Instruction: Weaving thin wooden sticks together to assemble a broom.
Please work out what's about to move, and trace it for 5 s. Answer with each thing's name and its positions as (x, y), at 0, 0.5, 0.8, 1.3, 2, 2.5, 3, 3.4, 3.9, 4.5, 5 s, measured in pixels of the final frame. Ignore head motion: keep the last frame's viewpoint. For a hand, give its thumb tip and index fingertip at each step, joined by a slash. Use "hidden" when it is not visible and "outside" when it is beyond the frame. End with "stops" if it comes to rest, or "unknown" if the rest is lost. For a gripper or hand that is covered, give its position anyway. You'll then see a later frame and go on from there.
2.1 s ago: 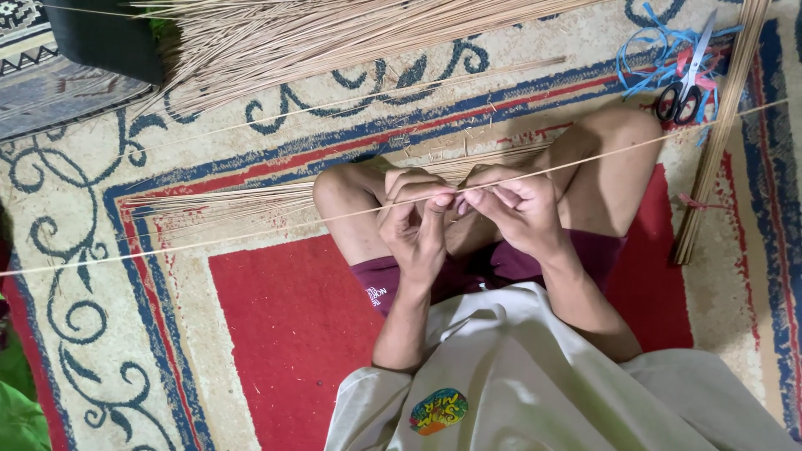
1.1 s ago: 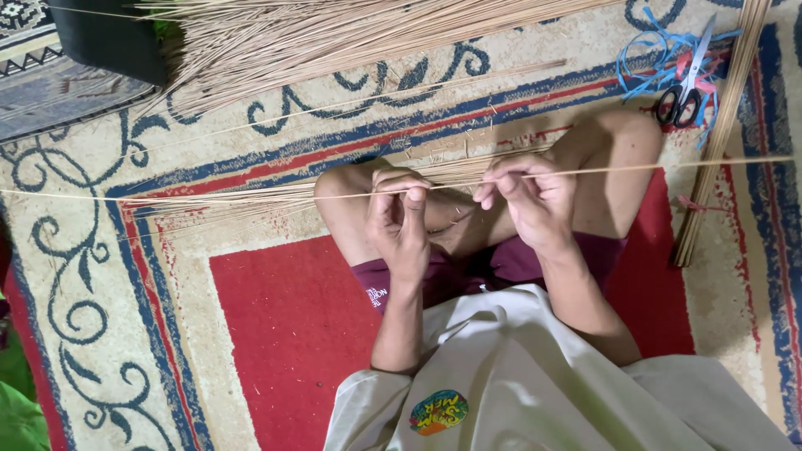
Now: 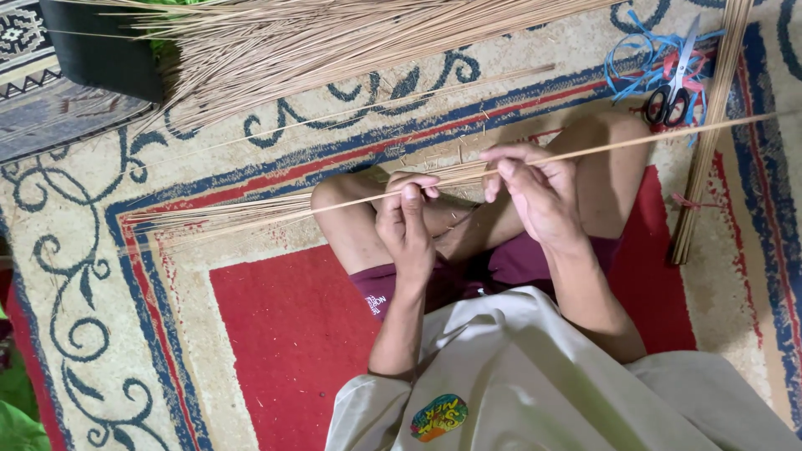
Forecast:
thin wooden stick: (382, 197) (365, 203) (340, 202) (315, 204) (277, 218) (267, 225) (266, 222) (262, 198) (319, 116) stops
left hand: (409, 183)/(437, 180) (406, 184)/(436, 183) (411, 184)/(443, 184) (408, 185)/(440, 183) (389, 189)/(420, 187) (413, 190)/(441, 185) (434, 185)/(456, 182) (419, 152)/(436, 147) (324, 111)/(340, 121) (335, 116)/(335, 123) (344, 96)/(356, 118)
right hand: (501, 164)/(483, 152) (502, 160)/(485, 148) (496, 169)/(480, 159) (535, 154)/(505, 150) (540, 164)/(501, 159) (499, 179)/(480, 180) (513, 155)/(502, 189) (480, 144)/(484, 153) (556, 60)/(552, 61) (538, 54)/(552, 58) (489, 36)/(497, 27)

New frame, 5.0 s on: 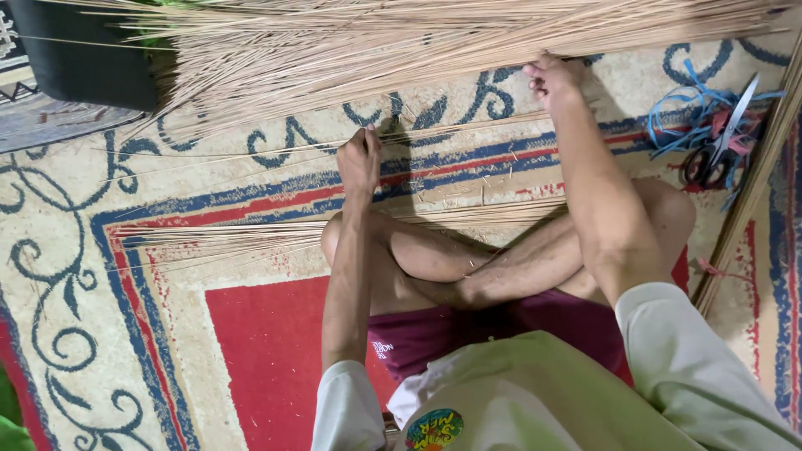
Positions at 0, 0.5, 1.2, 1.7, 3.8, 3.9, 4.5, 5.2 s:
thin wooden stick: (338, 144) (358, 153) stops
thin wooden stick: hidden hidden (572, 218) (520, 194) (413, 154) (434, 181) (568, 228) (618, 247)
left hand: (368, 126)/(379, 147) (376, 130)/(362, 103) (400, 392)/(421, 383) outside/(396, 420) (173, 276)/(193, 273) (179, 271)/(201, 270) (324, 264)/(342, 255) (442, 297)/(461, 289)
right hand: (532, 68)/(541, 56) (590, 49)/(582, 50) (720, 133)/(712, 144) (705, 111)/(690, 127) unknown

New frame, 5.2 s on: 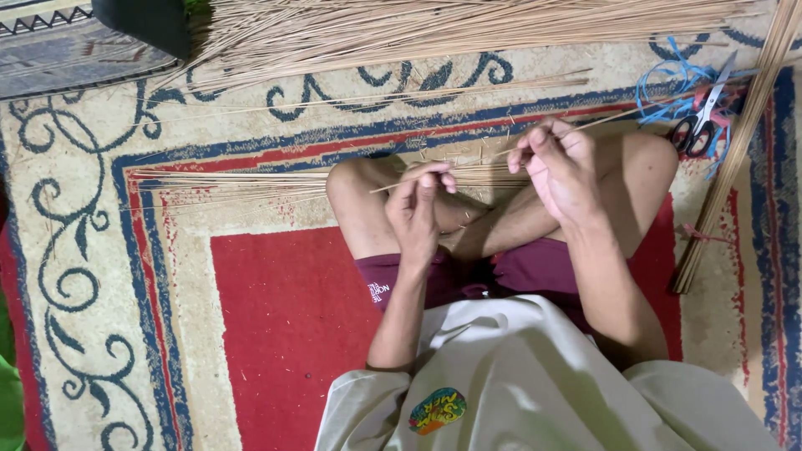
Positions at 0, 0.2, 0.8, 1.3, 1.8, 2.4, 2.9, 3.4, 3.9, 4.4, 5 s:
thin wooden stick: (589, 125) (587, 134) (577, 148) (577, 150) (581, 154) (579, 150) (585, 149) (592, 147) (555, 167) (532, 173) (495, 186)
left hand: (429, 172)/(447, 166) (415, 186)/(420, 181) (416, 197)/(416, 189) (418, 198)/(416, 194) (413, 205)/(423, 192) (409, 200)/(410, 196) (394, 202)/(427, 180) (402, 192)/(429, 183) (443, 191)/(468, 184) (431, 188)/(459, 180) (433, 189)/(460, 188)
right hand: (536, 131)/(529, 142) (544, 140)/(534, 149) (527, 161)/(515, 165) (525, 160)/(512, 167) (513, 169)/(504, 175) (521, 157)/(514, 164) (496, 161)/(485, 169) (518, 155)/(497, 163) (494, 178)/(480, 162) (511, 172)/(491, 157) (496, 185)/(477, 180)

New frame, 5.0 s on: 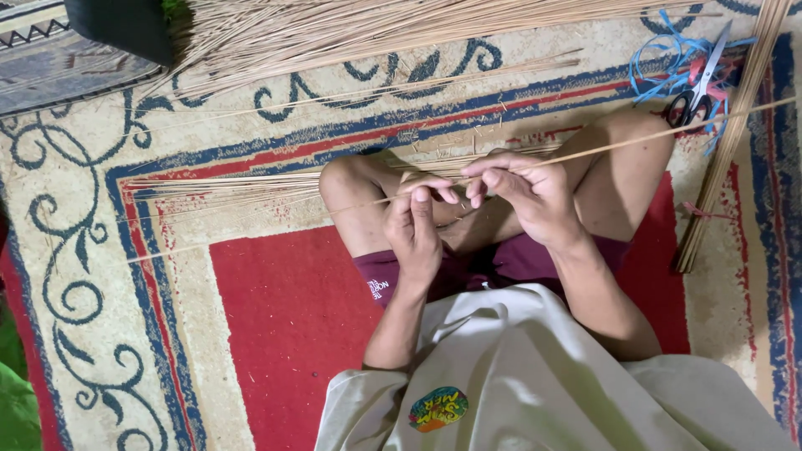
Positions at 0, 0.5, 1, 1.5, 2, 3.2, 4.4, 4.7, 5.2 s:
thin wooden stick: (482, 178) (475, 180) (467, 195) (467, 192) (452, 183) (444, 181) (431, 189) (420, 184) (414, 183)
left hand: (420, 185)/(447, 182) (392, 195)/(423, 192) (405, 205)/(436, 199) (415, 203)/(443, 196) (390, 194)/(419, 193) (422, 181)/(446, 174) (430, 184)/(452, 184) (410, 178)/(434, 178) (385, 179)/(407, 176)
right hand: (484, 177)/(465, 172) (508, 170)/(497, 165) (470, 206)/(468, 198) (464, 201)/(464, 194) (529, 155)/(502, 164) (513, 165)/(492, 169) (517, 168)/(496, 169) (522, 162)/(503, 162) (506, 174)/(498, 170)

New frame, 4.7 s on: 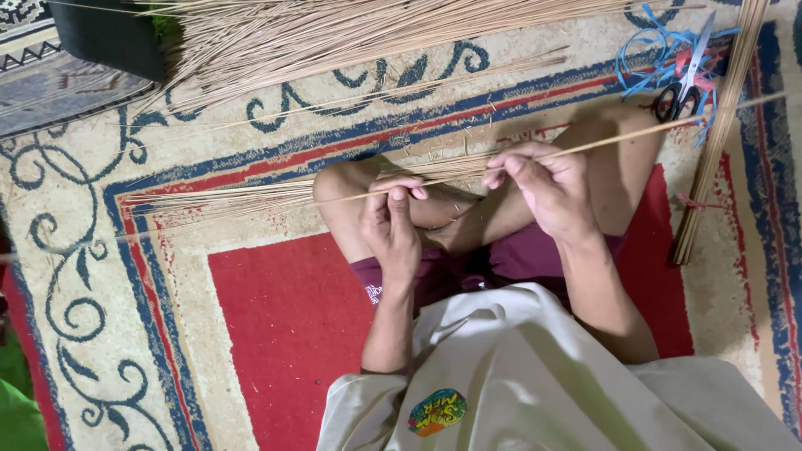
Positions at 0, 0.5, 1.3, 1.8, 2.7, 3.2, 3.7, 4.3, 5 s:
thin wooden stick: (407, 188) (402, 187) (402, 195) (404, 187) (384, 188) (394, 189) (392, 196) (371, 200) (350, 201)
left hand: (397, 182)/(421, 181) (373, 185)/(395, 180) (391, 184)/(421, 204) (370, 193)/(399, 178) (417, 183)/(442, 178) (383, 185)/(414, 178) (406, 186)/(435, 186) (401, 186)/(433, 184) (378, 188)/(397, 196)
right hand: (508, 161)/(489, 162) (492, 174)/(484, 170) (525, 153)/(509, 155) (542, 144)/(537, 143) (540, 140)/(536, 139) (530, 145)/(514, 133) (500, 170)/(485, 170) (540, 153)/(506, 153) (535, 164)/(506, 165)

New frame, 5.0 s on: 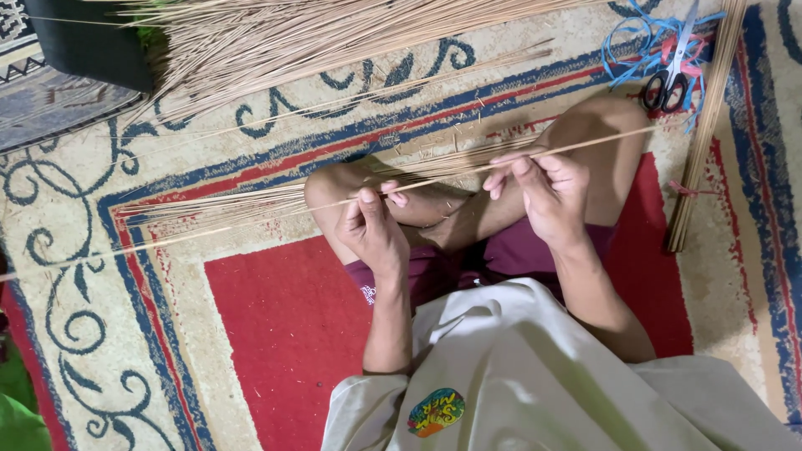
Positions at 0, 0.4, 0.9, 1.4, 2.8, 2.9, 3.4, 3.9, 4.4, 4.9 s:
thin wooden stick: (338, 203) (338, 210) (323, 203) (316, 210) (310, 215) (309, 221) (313, 209) (307, 195) (298, 206) (298, 206)
left hand: (367, 189)/(387, 196) (392, 184)/(410, 188) (376, 179)/(405, 177) (377, 183)/(404, 178) (372, 181)/(402, 172) (378, 182)/(407, 172) (372, 182)/(403, 174) (386, 183)/(411, 183) (379, 182)/(403, 179) (382, 181)/(402, 180)
right hand: (521, 159)/(493, 161) (509, 156)/(492, 157) (465, 177)/(459, 194) (477, 176)/(467, 162) (487, 144)/(467, 163) (492, 142)/(471, 160) (463, 202)/(470, 126) (470, 176)/(463, 174) (483, 168)/(476, 178) (512, 158)/(496, 164)

